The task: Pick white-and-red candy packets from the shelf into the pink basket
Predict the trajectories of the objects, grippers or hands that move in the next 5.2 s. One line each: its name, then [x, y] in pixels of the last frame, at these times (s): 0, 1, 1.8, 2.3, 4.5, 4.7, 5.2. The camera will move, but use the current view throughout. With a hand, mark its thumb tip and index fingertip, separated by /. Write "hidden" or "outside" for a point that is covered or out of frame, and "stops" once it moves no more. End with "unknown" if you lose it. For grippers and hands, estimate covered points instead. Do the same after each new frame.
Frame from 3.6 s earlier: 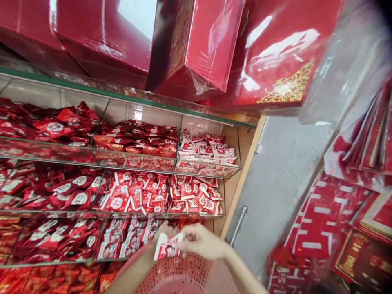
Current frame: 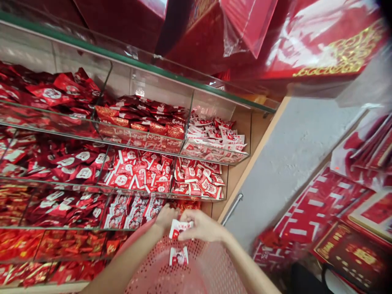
pink perforated plastic basket: hidden [180, 267] [183, 269] [182, 268] [188, 228] [188, 228] [182, 258]
white-and-red candy packet: [179, 256] [179, 256] [173, 265] [172, 262] stops
white-and-red candy packet: [181, 229] [175, 246] [176, 246] [171, 250] hidden hidden [177, 247]
white-and-red candy packet: hidden hidden hidden hidden [211, 112] [207, 125] [180, 212]
right hand: [180, 243]/[185, 228] [176, 252]/[177, 241] [176, 264]/[180, 248] [172, 282]/[172, 248] [221, 120]/[214, 119] [218, 140]/[211, 131] [192, 217]/[185, 215]

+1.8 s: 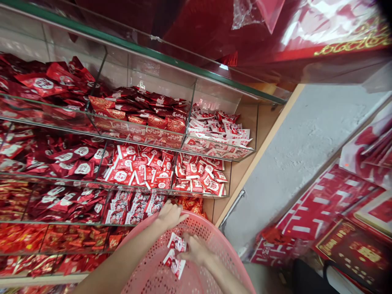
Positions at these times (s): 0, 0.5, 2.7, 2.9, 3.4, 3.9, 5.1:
pink perforated plastic basket: [184, 265] [183, 265] [190, 224] [189, 225] [183, 255] [185, 268] [187, 247]
white-and-red candy packet: hidden hidden [215, 103] [210, 118] [181, 209] [182, 233] hidden
right hand: [178, 260]/[182, 244] [173, 278]/[173, 244] [225, 112]/[218, 111] [222, 134]/[215, 124] [193, 215]/[186, 212] [191, 238]/[191, 243] [172, 245]/[172, 244]

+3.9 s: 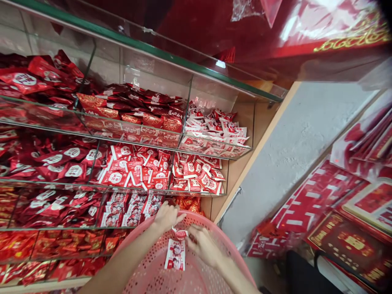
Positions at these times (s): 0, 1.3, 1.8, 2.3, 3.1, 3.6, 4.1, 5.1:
pink perforated plastic basket: [184, 268] [186, 247] [185, 234] [187, 229] [186, 232] [185, 245] [184, 254] [182, 275]
white-and-red candy packet: hidden hidden hidden hidden [227, 115] [239, 113] [187, 216] [175, 276]
right hand: [189, 238]/[189, 243] [170, 246]/[170, 245] [209, 145]/[207, 151] [220, 120]/[229, 119] [225, 119]/[232, 111] [231, 121]/[243, 93] [189, 221]/[186, 214] [175, 269]/[180, 261]

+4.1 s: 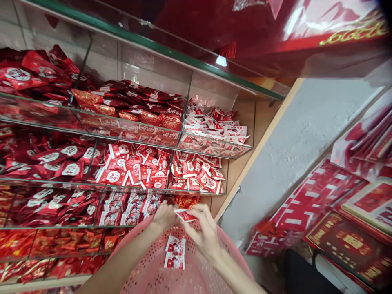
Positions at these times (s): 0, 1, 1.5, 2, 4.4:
pink perforated plastic basket: [183, 253] [181, 274] [182, 272] [182, 269] [189, 224]
white-and-red candy packet: [186, 216] [174, 275] [171, 271] [171, 268] hidden
right hand: [187, 220]/[185, 213] [174, 268]/[179, 260] [176, 284]/[178, 255] [180, 278]/[176, 254] [240, 108]/[235, 111]

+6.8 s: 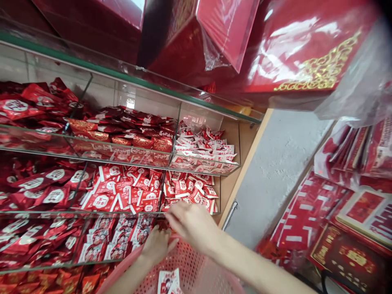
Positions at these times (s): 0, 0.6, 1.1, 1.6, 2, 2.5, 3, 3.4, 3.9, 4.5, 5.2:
pink perforated plastic basket: [178, 274] [182, 252] [181, 250] [183, 247] [182, 252] [175, 266] [176, 285] outside outside outside outside
white-and-red candy packet: hidden hidden hidden [209, 130] [204, 128] [173, 206] [174, 231] [176, 270] [185, 283] [176, 289] [166, 292]
right hand: [170, 216]/[171, 220] [205, 133]/[211, 134] [207, 130]/[211, 135] [219, 127]/[216, 130] [217, 126]/[213, 132] [189, 217]/[181, 211] [187, 243]/[182, 237] [183, 265]/[182, 270] [190, 278]/[190, 279] [177, 274]/[179, 275] outside

